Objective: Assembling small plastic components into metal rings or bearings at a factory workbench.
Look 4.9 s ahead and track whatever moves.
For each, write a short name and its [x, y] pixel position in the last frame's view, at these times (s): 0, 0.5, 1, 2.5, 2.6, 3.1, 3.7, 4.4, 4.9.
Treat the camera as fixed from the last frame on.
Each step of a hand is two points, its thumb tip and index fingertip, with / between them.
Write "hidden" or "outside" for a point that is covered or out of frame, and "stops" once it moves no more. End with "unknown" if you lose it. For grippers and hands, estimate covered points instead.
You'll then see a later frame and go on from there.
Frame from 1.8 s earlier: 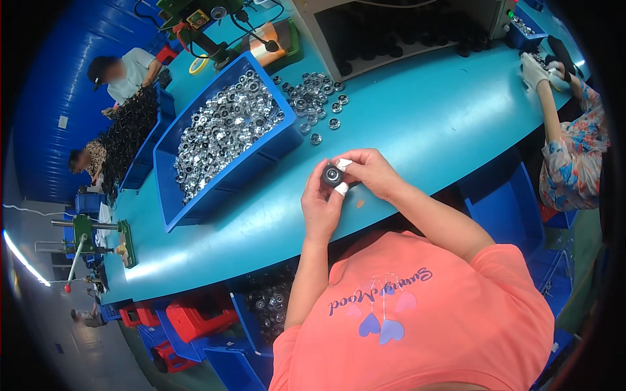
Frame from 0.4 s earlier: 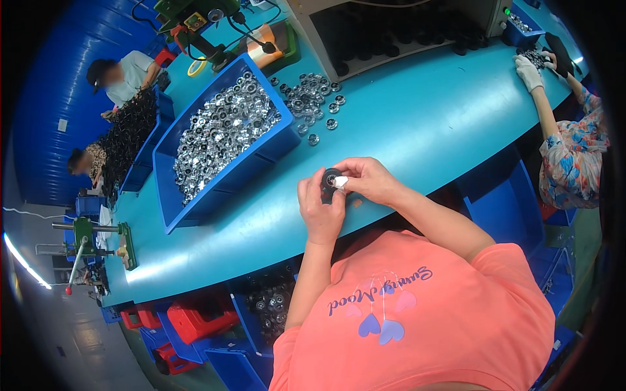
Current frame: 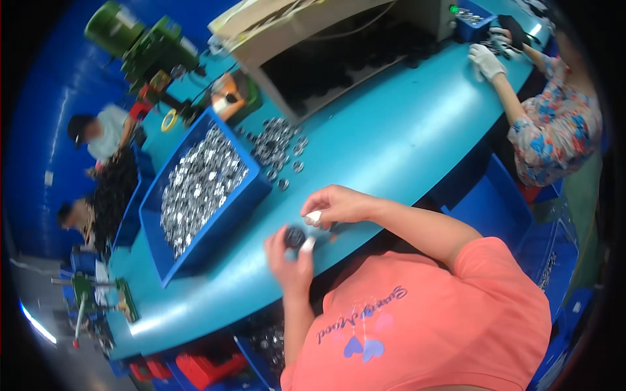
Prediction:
black rubber ring: hidden hidden hidden hidden [334, 122] [325, 147] [306, 209] [311, 214] [296, 214]
black rubber ring: hidden hidden hidden hidden hidden hidden [356, 125] [340, 132] [340, 132]
black rubber ring: hidden hidden hidden hidden hidden hidden [354, 145] [335, 152] [335, 152]
black rubber ring: hidden hidden hidden hidden hidden [374, 117] [380, 119] [356, 137] [356, 137]
left hand: [305, 240]/[288, 226] [279, 270]/[270, 261] [354, 212]/[355, 206] [357, 200]/[360, 194] [353, 197]/[355, 191] [324, 196]/[319, 182] [289, 215]/[299, 192] [294, 221]/[302, 195] [280, 219]/[293, 209]
right hand: [312, 218]/[307, 213] [317, 90]/[313, 79] [277, 67]/[278, 56] [320, 113]/[309, 97] [331, 134]/[314, 111] [337, 161]/[320, 141] [366, 128]/[364, 98] [311, 175]/[295, 164] [312, 178]/[302, 168]

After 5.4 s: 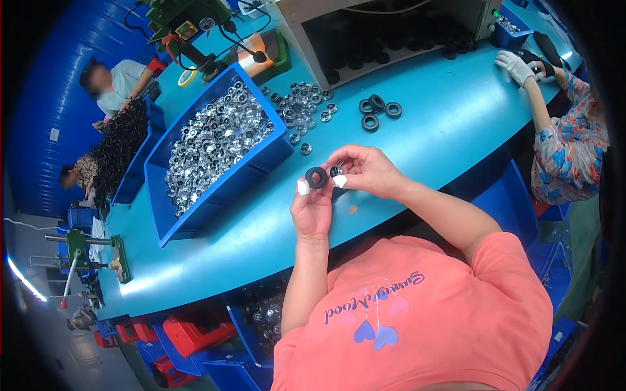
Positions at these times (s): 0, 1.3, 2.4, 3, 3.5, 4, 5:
left hand: [299, 182]/[309, 176] [302, 184]/[309, 177] [308, 182]/[313, 180] [309, 180]/[316, 178] [306, 181]/[315, 174] [322, 180]/[322, 167] [315, 179]/[313, 169]
right hand: [338, 182]/[329, 166] [331, 184]/[328, 169] [339, 184]/[334, 168] [335, 185]/[330, 171] [336, 186]/[335, 172] [336, 191]/[334, 182] [328, 185]/[320, 178]

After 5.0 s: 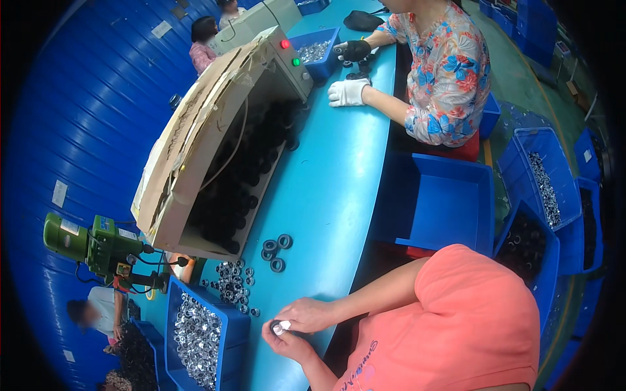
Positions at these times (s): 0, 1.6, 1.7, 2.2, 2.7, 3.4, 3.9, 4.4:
black rubber ring: [276, 326] [291, 314] [291, 314] [288, 318] [289, 317] [278, 322] [286, 316] [286, 324]
left hand: [275, 327]/[269, 321] [299, 321]/[278, 311] [300, 321]/[279, 311] [299, 318]/[278, 309] [301, 317]/[281, 309] [268, 329]/[284, 311] [274, 325]/[300, 306] [273, 337]/[299, 320]
right hand: [284, 327]/[278, 325] [294, 315]/[285, 311] [292, 316]/[285, 311] [287, 311]/[284, 310] [285, 307]/[284, 310] [287, 310]/[280, 308] [291, 320]/[285, 317] [292, 325]/[286, 326]

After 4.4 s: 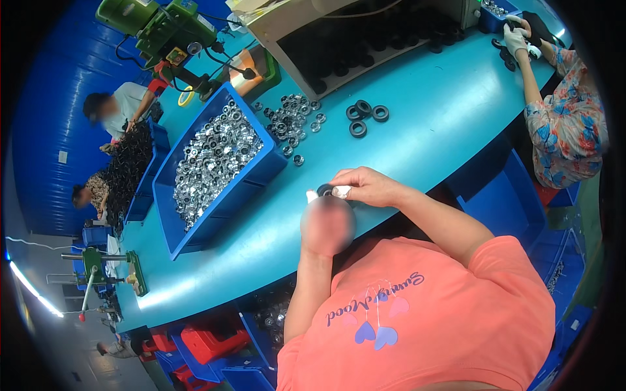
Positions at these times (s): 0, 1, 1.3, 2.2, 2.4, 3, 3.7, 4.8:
black rubber ring: [364, 109] [364, 108] [324, 179] [307, 203] [310, 204] [316, 200] [317, 200] [325, 199]
chrome hub: [298, 160] [298, 160] [298, 160] [319, 162] [328, 169] [339, 179] [339, 185] [330, 197]
left hand: [303, 197]/[342, 196] [320, 211]/[317, 198] [306, 181]/[317, 160] [288, 205]/[307, 184] [290, 205]/[309, 185] [331, 204]/[310, 189] [331, 202]/[311, 189] [312, 203]/[328, 187]
right hand: [335, 196]/[325, 193] [367, 123]/[358, 99] [332, 189]/[311, 163] [321, 172]/[315, 164] [332, 179]/[326, 167] [341, 187]/[338, 177] [343, 194]/[336, 181] [335, 208]/[336, 198]

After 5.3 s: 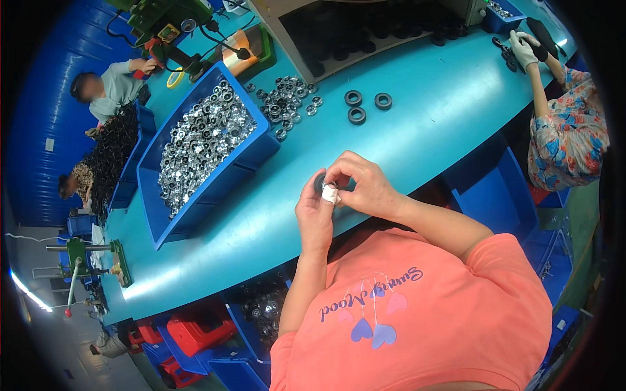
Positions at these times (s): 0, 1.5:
left hand: [329, 188]/[323, 172] [307, 181]/[307, 169]

